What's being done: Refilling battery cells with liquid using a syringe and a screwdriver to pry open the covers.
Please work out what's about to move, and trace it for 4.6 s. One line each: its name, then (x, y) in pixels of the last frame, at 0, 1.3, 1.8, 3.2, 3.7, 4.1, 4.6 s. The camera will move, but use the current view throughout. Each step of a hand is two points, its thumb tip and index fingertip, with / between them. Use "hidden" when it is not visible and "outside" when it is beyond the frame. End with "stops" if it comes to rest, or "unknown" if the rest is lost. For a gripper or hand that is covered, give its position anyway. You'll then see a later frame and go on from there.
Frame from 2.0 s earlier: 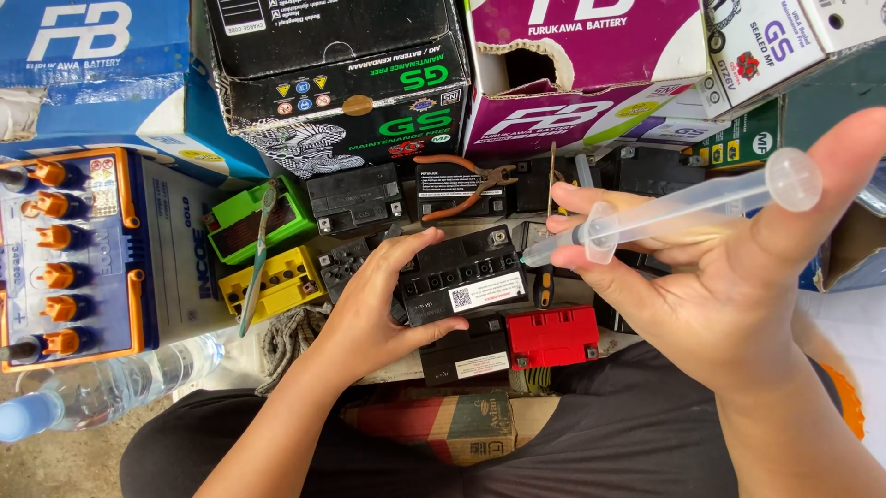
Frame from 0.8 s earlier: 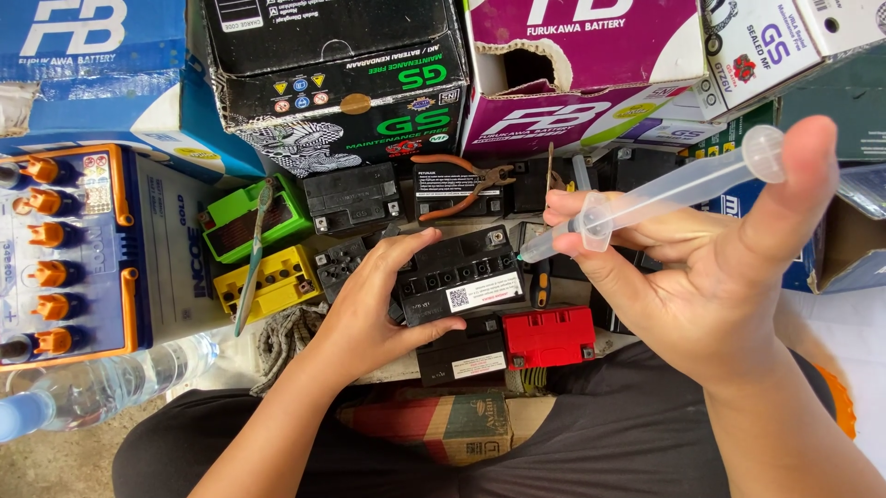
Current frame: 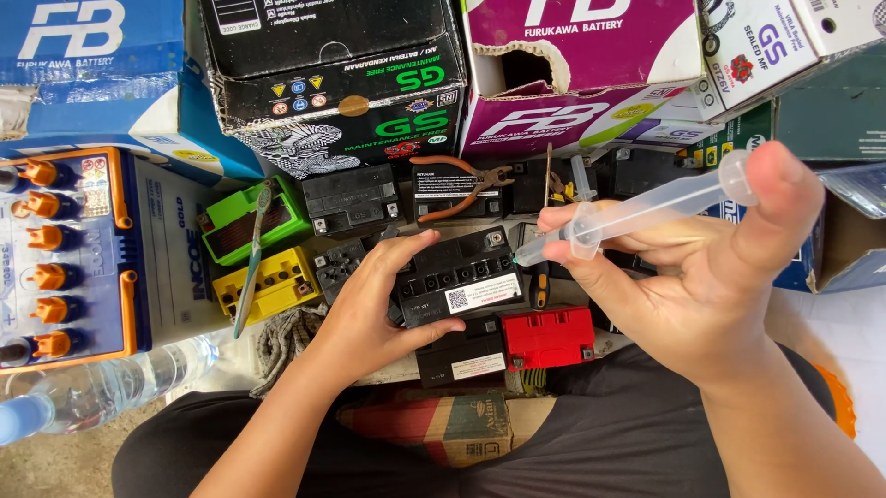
clear plastic syringe: (626, 217) (619, 223) (619, 225) (615, 231) (610, 228) (608, 220) (612, 230)
right hand: (565, 249)/(762, 159) (562, 246)/(744, 170) (558, 243)/(605, 190) (569, 244)/(718, 174) (566, 246)/(717, 168) (571, 248)/(710, 156) (571, 251)/(704, 176)

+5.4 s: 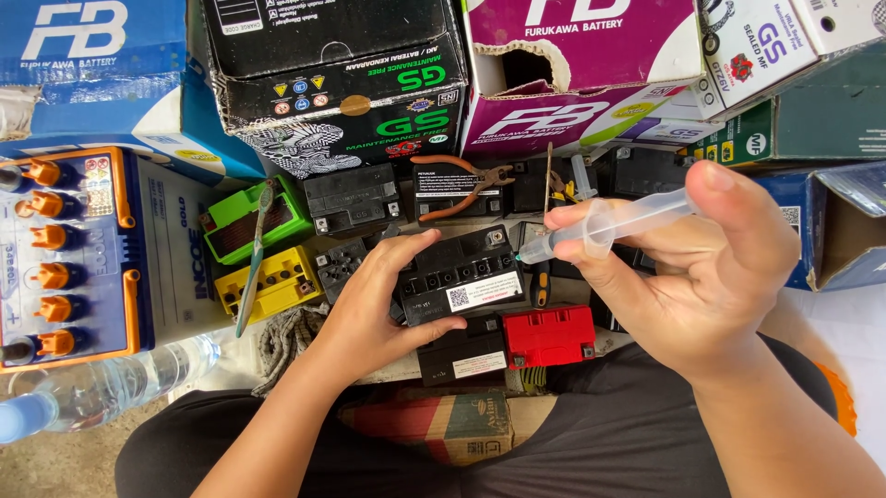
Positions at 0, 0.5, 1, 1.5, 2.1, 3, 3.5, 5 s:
right hand: (575, 243)/(706, 175) (578, 241)/(716, 177) (579, 234)/(722, 180) (580, 236)/(726, 188) (585, 231)/(720, 181) (588, 241)/(705, 179) (588, 245)/(693, 181) (589, 254)/(680, 191)

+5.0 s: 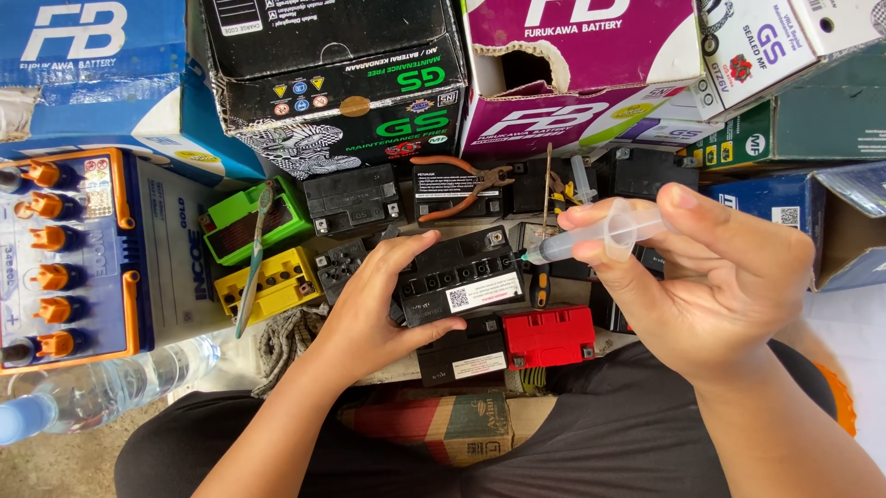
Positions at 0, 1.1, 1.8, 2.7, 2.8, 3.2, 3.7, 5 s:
clear plastic syringe: (598, 235) (590, 236) (586, 235) (579, 239) (574, 240) (572, 253) (711, 326) outside
left hand: (458, 330)/(436, 236) (458, 329)/(434, 237) (457, 328)/(435, 236) (457, 329)/(433, 237) (456, 330)/(432, 236) (455, 327)/(432, 235) (446, 330)/(413, 240) outside
right hand: (590, 253)/(679, 190) (585, 255)/(656, 195) (584, 257)/(647, 199) (587, 248)/(636, 215) (583, 246)/(637, 216) (559, 258)/(663, 209) (677, 329)/(759, 322) outside

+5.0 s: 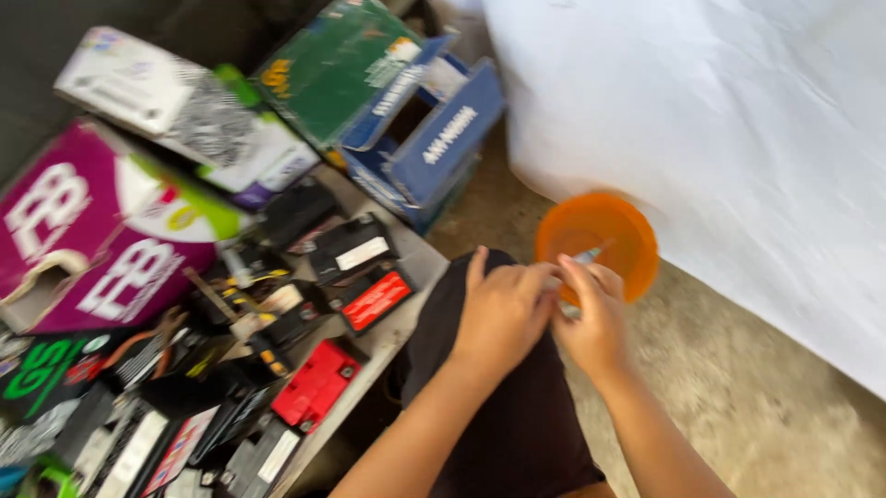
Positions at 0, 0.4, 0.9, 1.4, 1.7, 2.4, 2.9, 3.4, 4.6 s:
clear plastic syringe: (574, 271) (578, 260) (562, 269) (566, 256) (562, 253) (563, 251) (564, 248) stops
left hand: (549, 299)/(552, 269) (550, 278)/(558, 248) (540, 264)/(558, 231) (534, 260)/(552, 233) (539, 257)/(548, 241) (541, 261)/(546, 250) stops
right hand: (554, 293)/(562, 254) (555, 282)/(568, 253) (551, 269)/(556, 256) (552, 267)/(554, 258) (554, 264)/(550, 265) (560, 265)/(556, 269) (561, 264)/(555, 259) (560, 262)/(555, 251) (561, 254)/(561, 244)

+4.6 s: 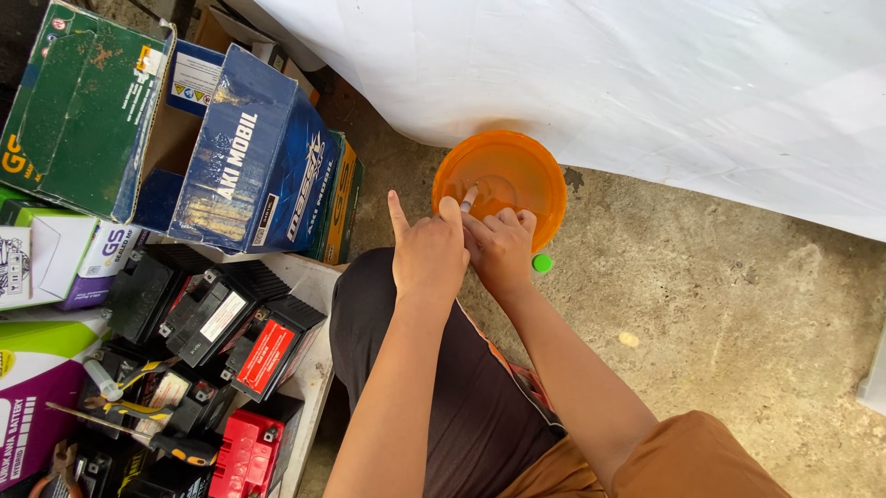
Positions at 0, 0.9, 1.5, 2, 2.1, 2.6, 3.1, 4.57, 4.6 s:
clear plastic syringe: (465, 210) (466, 208) (466, 207) (466, 205) (467, 205) (468, 203) (469, 202) (462, 228) (460, 229)
left hand: (442, 239)/(445, 229) (441, 239)/(445, 233) (440, 238)/(446, 234) (440, 241)/(446, 236) (441, 241)/(445, 235) (441, 239)/(447, 235) (440, 241)/(448, 236) (464, 274)/(426, 228) (463, 277)/(423, 233)

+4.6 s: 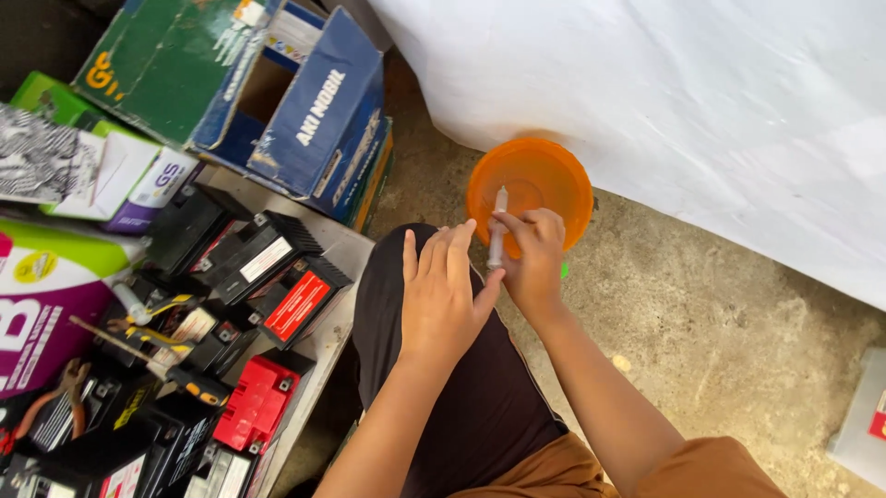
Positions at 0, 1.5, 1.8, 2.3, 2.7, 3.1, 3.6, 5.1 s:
clear plastic syringe: (497, 228) outside outside outside outside outside outside outside
left hand: (498, 272)/(471, 223) outside outside outside outside outside outside outside
right hand: (491, 232)/(494, 215) outside outside outside outside outside outside outside

